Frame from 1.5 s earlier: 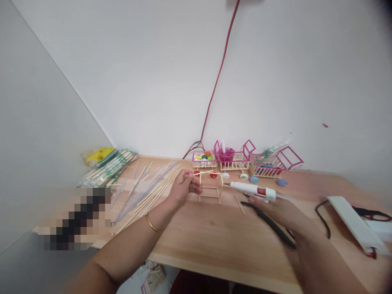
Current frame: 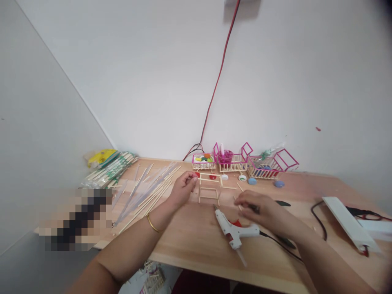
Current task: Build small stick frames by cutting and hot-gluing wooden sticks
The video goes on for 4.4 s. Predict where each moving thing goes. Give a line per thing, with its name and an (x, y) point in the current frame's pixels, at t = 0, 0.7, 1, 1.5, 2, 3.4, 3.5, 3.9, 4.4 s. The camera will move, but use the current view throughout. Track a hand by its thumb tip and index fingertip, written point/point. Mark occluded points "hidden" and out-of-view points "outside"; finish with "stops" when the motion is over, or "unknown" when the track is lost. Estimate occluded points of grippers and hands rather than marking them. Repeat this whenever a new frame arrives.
wooden stick cube frame: (209, 189) (209, 189) (209, 189) (207, 188) (207, 188) (210, 187) (212, 187) (218, 188) (218, 188)
short wooden stick: (201, 179) (205, 182) (207, 183) (207, 184) (207, 184) (211, 183) (213, 183) hidden hidden
left hand: (197, 178)/(196, 180) (200, 181)/(201, 182) (196, 178)/(195, 177) (204, 190)/(199, 187) (203, 189)/(199, 189) (203, 185)/(204, 179) (208, 186)/(210, 182) (220, 185)/(220, 183) (218, 185)/(220, 184)
right hand: (240, 210)/(235, 208) (212, 184)/(211, 185) (216, 183)/(215, 185) (213, 184)/(214, 187) (213, 183)/(213, 186) (222, 193)/(222, 190) (221, 193)/(222, 189) (222, 192)/(223, 192) (222, 192)/(225, 194)

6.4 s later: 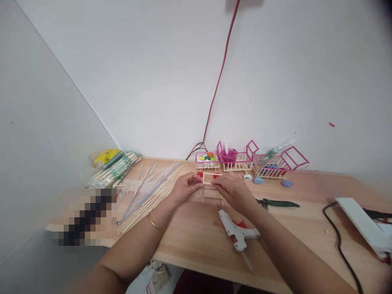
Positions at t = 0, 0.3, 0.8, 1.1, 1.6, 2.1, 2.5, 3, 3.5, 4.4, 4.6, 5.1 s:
wooden stick cube frame: (211, 188) (211, 188) (214, 188) (214, 187) (213, 184) (213, 183) (211, 184) (210, 186) (206, 176) (207, 184) stops
left hand: (206, 186)/(202, 183) (206, 185)/(202, 183) (206, 190)/(202, 180) (206, 196)/(204, 175) (206, 188)/(206, 176) (204, 184)/(204, 179) (202, 186)/(204, 180) (200, 185)/(205, 181) (200, 184)/(202, 174) (183, 167)/(185, 171) (181, 166)/(182, 173) (186, 170)/(187, 177)
right hand: (215, 185)/(212, 186) (215, 185)/(212, 187) (226, 189)/(224, 171) (227, 194)/(222, 174) (225, 186)/(221, 174) (223, 181)/(220, 180) (228, 176)/(225, 177) (233, 171)/(231, 174) (232, 173)/(230, 173) (223, 189)/(225, 194) (221, 189)/(223, 194) (218, 196)/(222, 199)

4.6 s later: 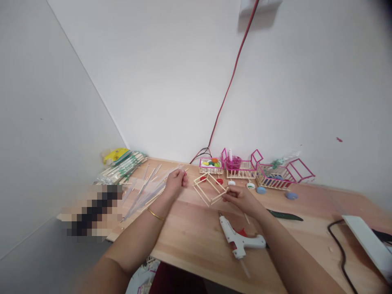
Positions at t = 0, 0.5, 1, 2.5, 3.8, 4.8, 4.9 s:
wooden stick cube frame: (209, 189) (210, 189) (209, 190) (211, 184) (218, 188) (215, 191) (215, 191)
left hand: (185, 169)/(186, 176) (190, 174)/(190, 180) (188, 172)/(187, 183) (205, 186)/(204, 188) (215, 198)/(214, 200) (211, 193)/(209, 194) (210, 194)/(208, 194)
right hand: (223, 195)/(225, 200) (220, 201)/(224, 205) (222, 204)/(222, 206) (234, 184)/(231, 182) (217, 194)/(216, 195) (235, 180)/(233, 178) (236, 180)/(232, 178)

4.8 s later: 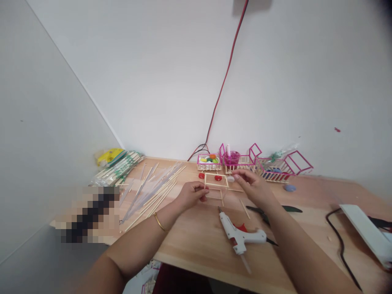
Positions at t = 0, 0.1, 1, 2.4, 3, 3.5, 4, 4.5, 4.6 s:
left hand: (210, 191)/(208, 192) (210, 192)/(208, 192) (204, 184)/(206, 173) (204, 184)/(206, 174) (208, 192)/(202, 169) (208, 189)/(207, 176) (205, 185)/(207, 184) (204, 187)/(208, 186) (204, 188)/(209, 187)
right hand: (235, 176)/(232, 174) (235, 177)/(232, 174) (229, 190)/(224, 177) (228, 189)/(224, 177) (227, 194)/(223, 176) (223, 191)/(220, 179) (228, 183)/(225, 181) (232, 180)/(229, 177) (231, 181)/(228, 177)

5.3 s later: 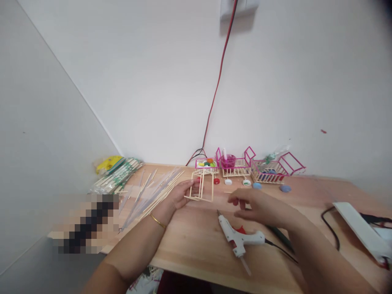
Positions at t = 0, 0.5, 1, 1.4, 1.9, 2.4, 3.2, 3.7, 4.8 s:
white hot glue gun: (237, 238) (238, 240) (239, 186) (239, 188) (238, 188) (237, 188) (240, 187) stops
wooden stick cube frame: (201, 186) (201, 192) (202, 191) (203, 193) stops
right hand: (238, 212)/(230, 205) (252, 243)/(242, 238) (228, 195)/(230, 195) (229, 196)/(231, 197) (228, 196)/(233, 199) (228, 194)/(232, 198) (230, 193)/(235, 197) stops

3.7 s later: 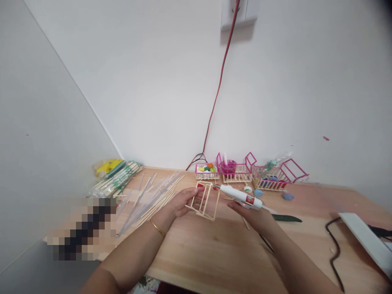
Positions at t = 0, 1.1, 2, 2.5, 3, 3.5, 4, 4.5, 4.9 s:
white hot glue gun: (241, 197) (242, 197) (245, 197) (246, 246) (244, 252) stops
wooden stick cube frame: (204, 201) (205, 201) (202, 190) (205, 200) (210, 203) (207, 206) (214, 199) (212, 198) (211, 198)
left hand: (197, 190)/(204, 189) (198, 190)/(205, 189) (193, 186)/(199, 183) (198, 199)/(199, 186) (205, 212)/(205, 193) (200, 206)/(204, 184) (206, 202)/(205, 189) (212, 208)/(207, 205) (212, 206)/(207, 202)
right hand: (230, 202)/(235, 205) (232, 202)/(236, 204) (239, 205)/(242, 204) (254, 255)/(248, 246) (239, 209)/(236, 205) (219, 206)/(218, 210) (213, 208)/(212, 213) (219, 204)/(215, 204) (218, 199)/(213, 194)

